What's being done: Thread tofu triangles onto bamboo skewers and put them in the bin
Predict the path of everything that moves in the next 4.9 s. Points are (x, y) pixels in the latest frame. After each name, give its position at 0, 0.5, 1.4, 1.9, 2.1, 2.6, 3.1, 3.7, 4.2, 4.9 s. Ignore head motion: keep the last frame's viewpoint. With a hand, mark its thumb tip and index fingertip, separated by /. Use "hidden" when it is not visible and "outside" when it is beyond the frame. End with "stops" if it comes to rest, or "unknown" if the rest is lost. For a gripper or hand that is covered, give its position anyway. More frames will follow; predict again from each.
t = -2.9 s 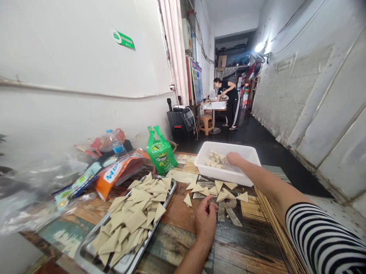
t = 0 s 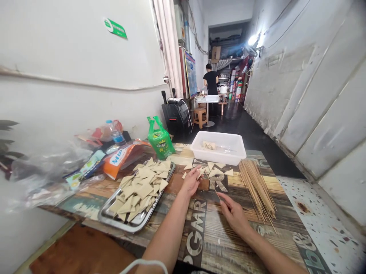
bamboo skewer: (216, 192) (213, 192) (214, 192) (213, 191) (214, 192) (216, 194) (217, 192) (224, 190) stops
tofu triangle: (200, 172) (199, 172) (199, 171) (200, 171) (201, 172) (205, 172) (208, 172) (222, 183) (226, 186) (225, 187)
left hand: (201, 170)/(201, 166) (198, 168)/(196, 168) (197, 169)/(198, 168) (199, 169)/(200, 168) (200, 170)/(201, 169) (204, 171)/(204, 170) (206, 171)/(206, 171) (221, 181)/(221, 181) (213, 174)/(214, 173) (192, 177)/(186, 175)
right hand: (222, 203)/(216, 194) (221, 207)/(216, 198) (222, 207)/(217, 199) (221, 206)/(217, 199) (222, 206)/(217, 199) (222, 205)/(217, 198) (222, 203)/(218, 197) (226, 197)/(222, 195) (228, 193)/(225, 192) (227, 193)/(225, 193)

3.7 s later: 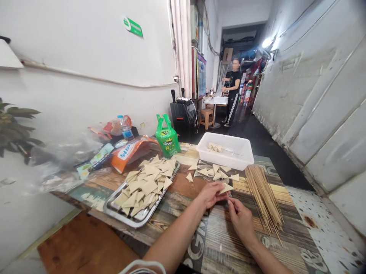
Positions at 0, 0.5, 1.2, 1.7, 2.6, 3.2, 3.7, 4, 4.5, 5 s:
bamboo skewer: (228, 195) (231, 194) (230, 195) (226, 196) (220, 203) (220, 202) (220, 201) (221, 201) (221, 201) (226, 198)
tofu triangle: (226, 188) (230, 191) (229, 192) (225, 194) (218, 200) (219, 200) (219, 199) (219, 199) (220, 200) (224, 195)
tofu triangle: hidden hidden (190, 175) (203, 172) (201, 172) (203, 173) (203, 173) (205, 173) (208, 174) (219, 184)
left hand: (225, 186)/(226, 186) (218, 178)/(219, 177) (195, 179)/(189, 175) (204, 173)/(203, 171) (199, 170)/(199, 170) (202, 172)/(203, 171) (202, 169)/(203, 170) (203, 170)/(204, 171) (206, 172)/(206, 171) (219, 180)/(220, 182)
right hand: (230, 203)/(225, 200) (232, 199)/(229, 197) (231, 199)/(229, 198) (228, 203)/(224, 202) (224, 209)/(219, 206) (224, 208)/(219, 205) (224, 208)/(219, 204) (224, 208)/(219, 204) (225, 208)/(220, 204) (228, 203)/(224, 200)

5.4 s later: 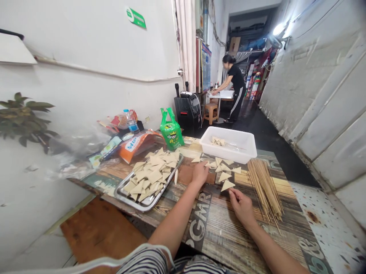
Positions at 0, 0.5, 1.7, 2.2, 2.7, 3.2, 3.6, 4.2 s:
bamboo skewer: (228, 187) (228, 188) (222, 193) (222, 193) (223, 192) (224, 191) stops
tofu triangle: (226, 185) (227, 185) (221, 190) (221, 190) (221, 189) (222, 188) stops
tofu triangle: (224, 177) (224, 177) (215, 182) (216, 182) (217, 182) (218, 180) stops
tofu triangle: (207, 164) (209, 167) (204, 164) (205, 163) (208, 165) (212, 166) (214, 167) (215, 168)
left hand: (210, 167)/(211, 162) (211, 168)/(210, 167) (204, 161)/(204, 162) (205, 161)/(205, 162) (208, 163)/(208, 163) (211, 164)/(211, 164) (212, 166)/(213, 165) (214, 166)/(215, 167)
right hand: (231, 192)/(227, 190) (230, 192)/(226, 190) (226, 198)/(221, 196) (226, 197)/(221, 195) (226, 197)/(221, 194) (227, 196)/(222, 193) stops

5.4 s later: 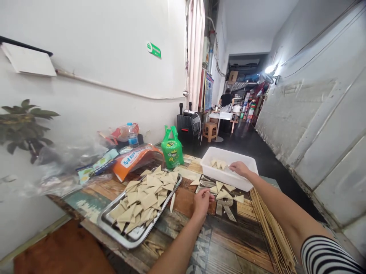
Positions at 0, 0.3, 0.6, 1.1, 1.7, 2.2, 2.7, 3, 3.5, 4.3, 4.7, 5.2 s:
bamboo skewer: hidden hidden hidden hidden (288, 222) (232, 226) (231, 237) (231, 235) (232, 236) (232, 236) (232, 234) (232, 232)
tofu triangle: (196, 182) (196, 182) (196, 180) (198, 176) (203, 183) (209, 190) (212, 192) (214, 194) (215, 195) (218, 196) (220, 198) (223, 201)
left hand: (209, 192)/(211, 190) (208, 191)/(210, 188) (197, 184)/(197, 180) (199, 184)/(198, 180) (200, 182)/(201, 182) (207, 187)/(209, 185) (210, 190)/(210, 190) (212, 192)/(213, 191) (213, 192)/(213, 192) (214, 193)/(214, 193) (217, 197)/(217, 196) (220, 198)/(220, 197)
right hand: (229, 164)/(230, 165) (249, 164)/(248, 169) (273, 200)/(274, 205) (275, 210)/(276, 216) (282, 205)/(285, 216) (230, 226)/(227, 228) (229, 233)/(224, 225) (230, 232)/(224, 225) (230, 232)/(224, 225) (230, 231)/(225, 228) stops

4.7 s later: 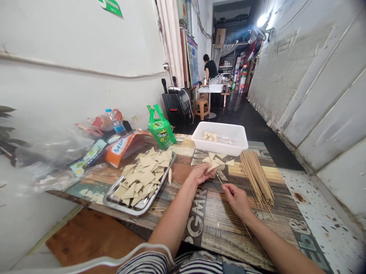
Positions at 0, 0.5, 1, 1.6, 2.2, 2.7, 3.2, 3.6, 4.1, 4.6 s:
bamboo skewer: (226, 190) (226, 189) (226, 186) (227, 185) (232, 182) (228, 182) (223, 189) stops
tofu triangle: (213, 165) (216, 167) (216, 168) (216, 165) (226, 166) (221, 168) (214, 177) stops
tofu triangle: hidden hidden hidden (206, 159) (212, 155) (207, 160) (196, 157) stops
left hand: (211, 165)/(211, 164) (214, 166)/(214, 165) (212, 164)/(212, 163) (216, 166)/(217, 167) (217, 165)/(215, 163) (206, 161)/(205, 160) (194, 157)/(194, 157) stops
right hand: (225, 187)/(221, 188) (225, 186)/(222, 188) (224, 184)/(221, 185) (226, 185)/(221, 183) (232, 181)/(227, 180) (230, 183)/(225, 182) (224, 191)/(220, 191) stops

